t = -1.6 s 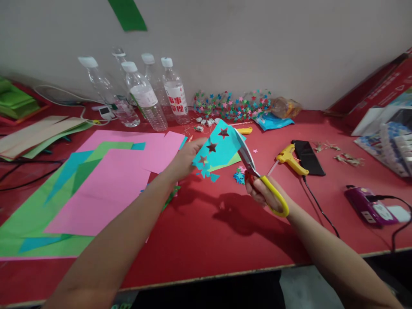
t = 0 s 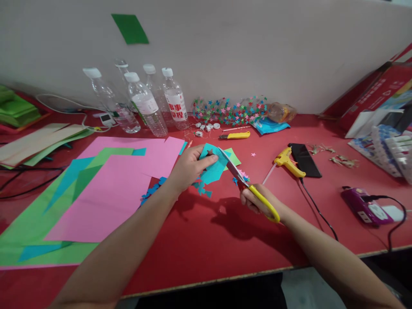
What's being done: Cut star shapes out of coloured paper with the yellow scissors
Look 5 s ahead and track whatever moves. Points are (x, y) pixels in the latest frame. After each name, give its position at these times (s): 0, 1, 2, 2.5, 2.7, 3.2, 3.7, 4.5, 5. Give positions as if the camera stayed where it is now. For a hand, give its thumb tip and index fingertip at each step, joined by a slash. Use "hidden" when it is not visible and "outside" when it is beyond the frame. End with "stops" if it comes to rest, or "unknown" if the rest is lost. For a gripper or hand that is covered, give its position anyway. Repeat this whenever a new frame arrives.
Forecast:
yellow-handled scissors: (248, 186) (249, 189) (254, 179) (273, 168) (265, 172) (248, 184) (247, 189) stops
turquoise paper with star cutouts: (212, 167) (223, 168) (223, 192) (231, 174) (228, 173) (199, 134) stops
left hand: (220, 157)/(216, 161) (227, 158)/(223, 164) (233, 183)/(228, 185) unknown
right hand: (239, 190)/(245, 205) (239, 189)/(242, 208) (239, 188)/(246, 198) (249, 178)/(251, 193) (245, 180)/(249, 196) (239, 194)/(245, 199) (239, 197)/(246, 207) stops

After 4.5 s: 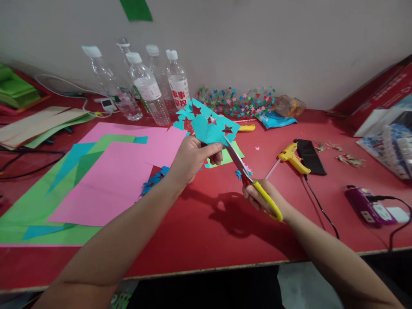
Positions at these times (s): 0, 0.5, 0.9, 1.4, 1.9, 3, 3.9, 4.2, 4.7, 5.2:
turquoise paper with star cutouts: (207, 123) (207, 123) (206, 124) (207, 138) (209, 148) (206, 137) (212, 111) (215, 111) (218, 113) (218, 115)
left hand: (223, 146)/(221, 156) (223, 146)/(220, 157) (223, 146)/(221, 156) (222, 143)/(220, 163) (227, 149)/(230, 164) (225, 142)/(226, 158) (218, 135)/(218, 138) (218, 136)/(219, 140) (218, 138)/(220, 140) (217, 140)/(218, 143)
right hand: (242, 187)/(252, 200) (240, 187)/(251, 199) (241, 185)/(250, 198) (249, 183)/(247, 200) (242, 189)/(239, 205) (240, 184)/(251, 204) (239, 188)/(246, 202) stops

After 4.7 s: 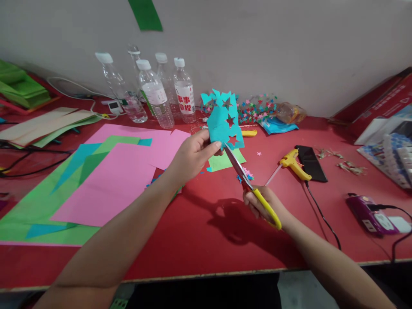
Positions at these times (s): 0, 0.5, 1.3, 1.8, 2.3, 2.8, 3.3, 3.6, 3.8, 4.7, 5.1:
turquoise paper with star cutouts: (223, 119) (223, 122) (224, 125) (221, 122) (220, 124) (217, 127) (219, 129) (220, 127) (226, 124) (243, 135) (243, 142)
left hand: (222, 144)/(224, 145) (222, 145)/(222, 148) (222, 146)/(222, 149) (227, 144)/(226, 146) (227, 147)/(227, 148) (227, 148)/(228, 149) (229, 149)/(230, 148) (228, 148)/(229, 148) (225, 145)/(224, 149) (220, 141)/(218, 147) (222, 144)/(217, 149)

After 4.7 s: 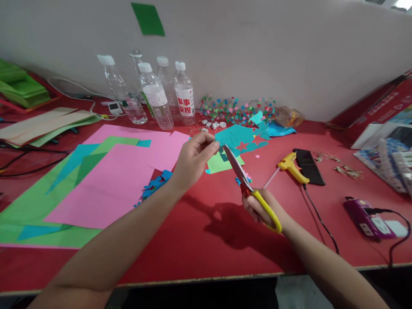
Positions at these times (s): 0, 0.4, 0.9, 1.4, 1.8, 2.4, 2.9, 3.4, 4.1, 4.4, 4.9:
turquoise paper with star cutouts: (241, 137) (242, 144) (242, 147) (243, 150) (242, 149) (241, 150) (240, 147) (241, 142) (235, 132) stops
left hand: (219, 143)/(216, 149) (220, 146)/(216, 151) (222, 147)/(217, 153) (220, 148)/(216, 154) (220, 148)/(215, 153) (221, 149)/(215, 154) (222, 148)/(217, 154) (223, 148)/(219, 155) (226, 151)/(221, 159) stops
right hand: (241, 198)/(251, 211) (242, 200)/(251, 211) (241, 200)/(250, 213) (246, 200)/(246, 214) (241, 198)/(249, 214) (239, 196)/(249, 214) (239, 195)/(250, 212) (241, 192)/(247, 211) stops

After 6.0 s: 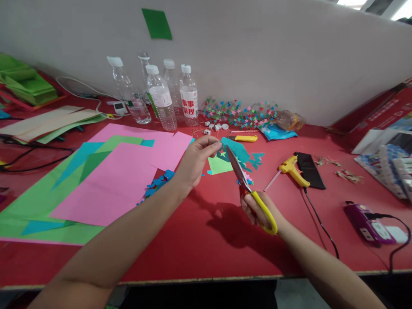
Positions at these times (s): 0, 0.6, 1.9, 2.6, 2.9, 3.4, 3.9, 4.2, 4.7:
turquoise paper with star cutouts: (239, 153) (228, 157) (224, 160) (222, 161) (223, 160) (222, 162) (224, 163) (223, 163) (244, 155)
left hand: (223, 145)/(221, 149) (220, 146)/(218, 149) (220, 147)/(218, 150) (219, 149)/(215, 150) (220, 147)/(217, 149) (219, 149)/(215, 152) (221, 151)/(216, 155) (222, 151)/(216, 155) (226, 152)/(223, 157)

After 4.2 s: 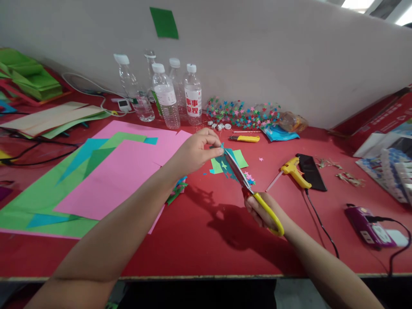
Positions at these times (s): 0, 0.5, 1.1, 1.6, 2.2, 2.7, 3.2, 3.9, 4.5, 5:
yellow-handled scissors: (253, 193) (256, 191) (255, 191) (255, 191) (255, 191) (275, 172) (295, 168) (273, 174) (249, 169) (259, 170)
turquoise paper with star cutouts: (227, 162) (248, 155) (252, 155) (251, 156) (251, 156) (244, 164) (263, 159) (243, 168) (231, 180) (232, 173)
small turquoise paper star: hidden hidden hidden hidden hidden (232, 156) (245, 180) hidden hidden hidden
left hand: (226, 150)/(220, 154) (231, 151)/(227, 156) (234, 153)/(231, 160) (233, 154)/(230, 161) (233, 154)/(230, 160) (234, 158)/(231, 160) (245, 183)/(239, 189) (250, 175)/(247, 174) (233, 185)/(231, 185) (231, 182)/(228, 181)
right hand: (242, 197)/(251, 212) (249, 194)/(250, 211) (247, 196)/(247, 212) (246, 194)/(246, 210) (244, 195)/(251, 211) (258, 174)/(257, 185) (275, 164)/(277, 174) (255, 177)/(257, 191) (236, 178)/(244, 185) (238, 175)/(240, 185)

